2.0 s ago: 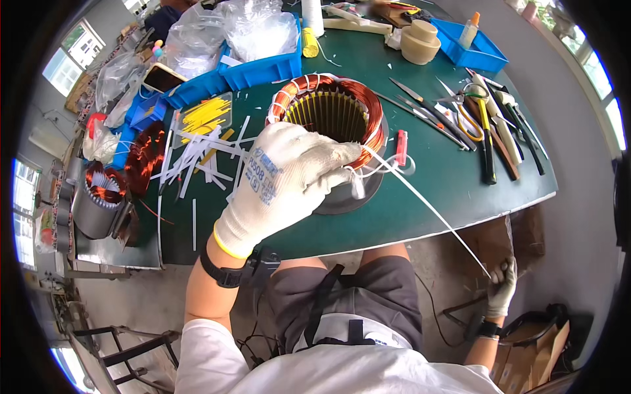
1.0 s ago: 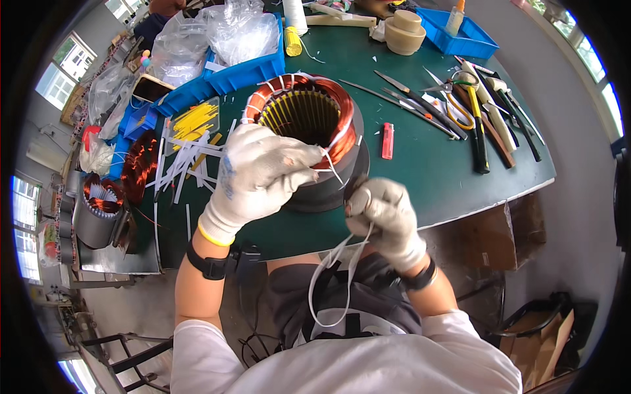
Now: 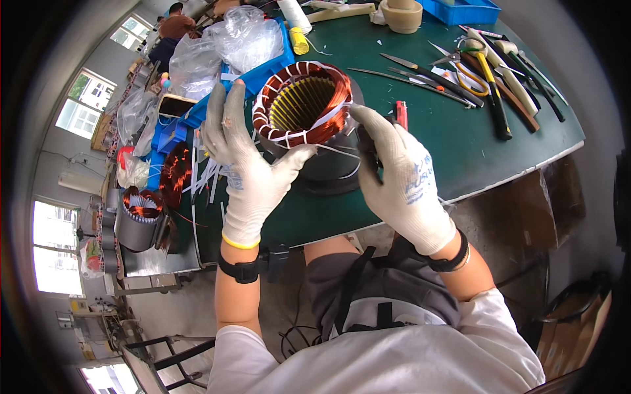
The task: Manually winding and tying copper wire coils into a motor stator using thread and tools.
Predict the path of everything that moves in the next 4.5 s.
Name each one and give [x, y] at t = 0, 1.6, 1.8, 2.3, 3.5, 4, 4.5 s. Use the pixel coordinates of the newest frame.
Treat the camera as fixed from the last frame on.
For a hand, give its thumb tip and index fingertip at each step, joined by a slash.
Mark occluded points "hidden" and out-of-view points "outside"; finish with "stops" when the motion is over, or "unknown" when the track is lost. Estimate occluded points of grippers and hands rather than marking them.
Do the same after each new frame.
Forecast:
white binding thread: [337, 150] [355, 170] [372, 172] [450, 171] [369, 190] [369, 116] [366, 135]
lacing needle with dark handle: [365, 143] [381, 159] [423, 161] [552, 224] [359, 113] [401, 38] [369, 52]
left hand: [315, 146]/[241, 84] [313, 149]/[323, 122] [315, 148]/[328, 123] [321, 150]/[317, 107] [326, 151]/[313, 95] [334, 150]/[316, 94] [327, 148]/[313, 95]
right hand: [371, 155]/[350, 114] [387, 176]/[371, 155] [449, 157]/[416, 143] [561, 228]/[562, 212] [345, 140]/[357, 125] [386, 74]/[396, 63] [373, 88]/[373, 75]

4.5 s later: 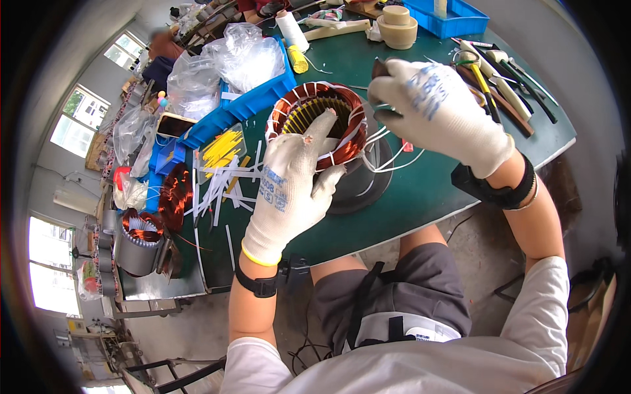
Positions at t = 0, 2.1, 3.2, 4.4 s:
white binding thread: [380, 153] [439, 229] [373, 228] [365, 224]
lacing needle with dark handle: [381, 71] [548, 277] hidden [373, 165]
left hand: [343, 167]/[329, 114] [338, 174]/[346, 148] [336, 172]/[331, 158] [341, 167]/[224, 126]
right hand: [385, 106]/[385, 94] [562, 266]/[562, 256] [372, 185]/[349, 191] [382, 174]/[341, 131]

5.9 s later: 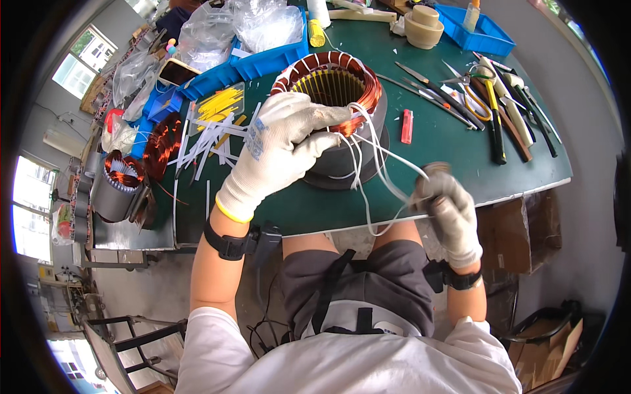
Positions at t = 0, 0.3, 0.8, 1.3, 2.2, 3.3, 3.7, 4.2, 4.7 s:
motor stator with copper windings: [330, 103] [325, 104] [334, 99] [327, 89] [334, 98] [328, 100] [316, 101] [331, 100] [334, 99]
white binding thread: [380, 172] [424, 169] [380, 170] [381, 187] [369, 202] [364, 174] [363, 199] [372, 161] [419, 162]
lacing needle with dark handle: [434, 175] [524, 220] [420, 108] [407, 123] [375, 159] [415, 135] [348, 67] [410, 129] [521, 216]
left hand: [333, 138]/[345, 117] [329, 144]/[336, 128] [327, 141]/[336, 130] [321, 149]/[330, 136] [328, 137]/[338, 127] [335, 135]/[258, 68] [335, 132]/[219, 92] [337, 136]/[341, 83] [334, 143]/[340, 136]
right hand: [453, 200]/[431, 164] [529, 234]/[528, 225] [417, 148]/[404, 115] [363, 116]/[348, 99] [395, 146]/[368, 154] [403, 157]/[385, 121] [378, 127]/[336, 90] [412, 140]/[408, 131] [504, 248]/[501, 216]

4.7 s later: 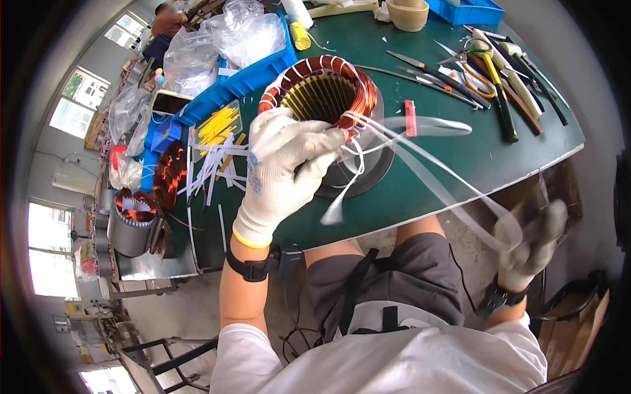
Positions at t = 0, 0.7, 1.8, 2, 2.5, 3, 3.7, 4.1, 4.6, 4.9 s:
white binding thread: [424, 158] [385, 177] [348, 160] [349, 164] [354, 156] [380, 145] [391, 166] [362, 162] [349, 171] [413, 159]
lacing needle with dark handle: [537, 202] [445, 197] [359, 177] [348, 176] [368, 182] [397, 124] [401, 96] [374, 181] [351, 201] [508, 147]
left hand: [331, 154]/[335, 147] [326, 157]/[334, 146] [328, 151]/[323, 126] [344, 149]/[335, 122] [330, 160]/[335, 149] [328, 156]/[334, 146] [331, 165]/[333, 154] [331, 164]/[342, 153] [340, 153]/[327, 125] [336, 146]/[332, 129]
right hand: [524, 237]/[516, 205] [426, 221]/[430, 209] [355, 207]/[343, 207] [348, 206]/[335, 204] [384, 232]/[359, 228] [375, 168]/[363, 152] [371, 161]/[365, 147] [383, 201]/[369, 211] [361, 234]/[354, 233] [486, 177]/[481, 140]

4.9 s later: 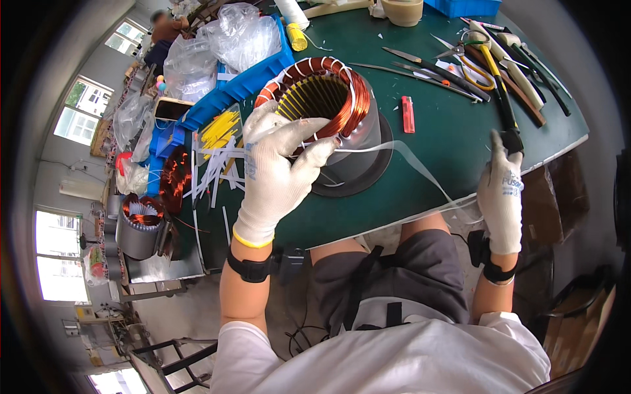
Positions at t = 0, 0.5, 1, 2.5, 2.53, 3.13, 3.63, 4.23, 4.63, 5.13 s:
white binding thread: [409, 158] [376, 206] [363, 191] [418, 193] [419, 191] [338, 182] [339, 169] [416, 174] [451, 201] [362, 199]
lacing needle with dark handle: [511, 141] [355, 148] [372, 84] [491, 249] [496, 254] [340, 234] [353, 193] [459, 142] [366, 164] [418, 181]
left hand: [330, 147]/[326, 130] [320, 142]/[315, 109] [327, 142]/[288, 77] [324, 151]/[320, 137] [325, 150]/[321, 136] [318, 147]/[313, 134] [321, 167]/[309, 140] [329, 145]/[320, 129] [327, 144]/[321, 127] [325, 148]/[322, 118]
right hand: [489, 173]/[482, 135] [358, 167]/[342, 139] [350, 103]/[344, 77] [514, 234]/[510, 226] [515, 242]/[511, 235] [343, 229]/[341, 211] [347, 236]/[333, 234] [447, 187]/[443, 167] [367, 166]/[346, 117] [407, 187]/[399, 138]

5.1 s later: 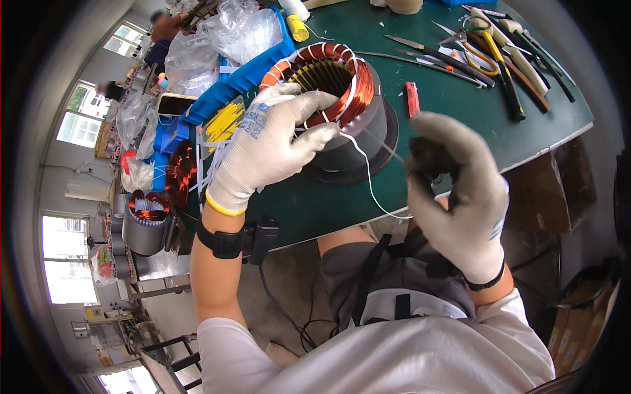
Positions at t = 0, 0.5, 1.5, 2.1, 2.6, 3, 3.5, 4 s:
white binding thread: [371, 182] [372, 188] [369, 144] [449, 135] [387, 146] [384, 148] [385, 153] [351, 125]
lacing needle with dark handle: [429, 160] [390, 96] [414, 160] [560, 182] [351, 68] [377, 90] [375, 89] [387, 143]
left hand: [332, 131]/[328, 102] [328, 132]/[326, 90] [335, 130]/[319, 86] [321, 137]/[319, 105] [322, 139]/[334, 115] [312, 152]/[342, 132] [320, 147]/[349, 125] [305, 145]/[338, 122]
right hand: [417, 167]/[407, 115] [376, 110]/[371, 70] [402, 167]/[395, 153] [579, 190]/[584, 173] [363, 112]/[342, 93] [372, 126]/[350, 109] [366, 128]/[348, 106] [376, 152]/[379, 124]

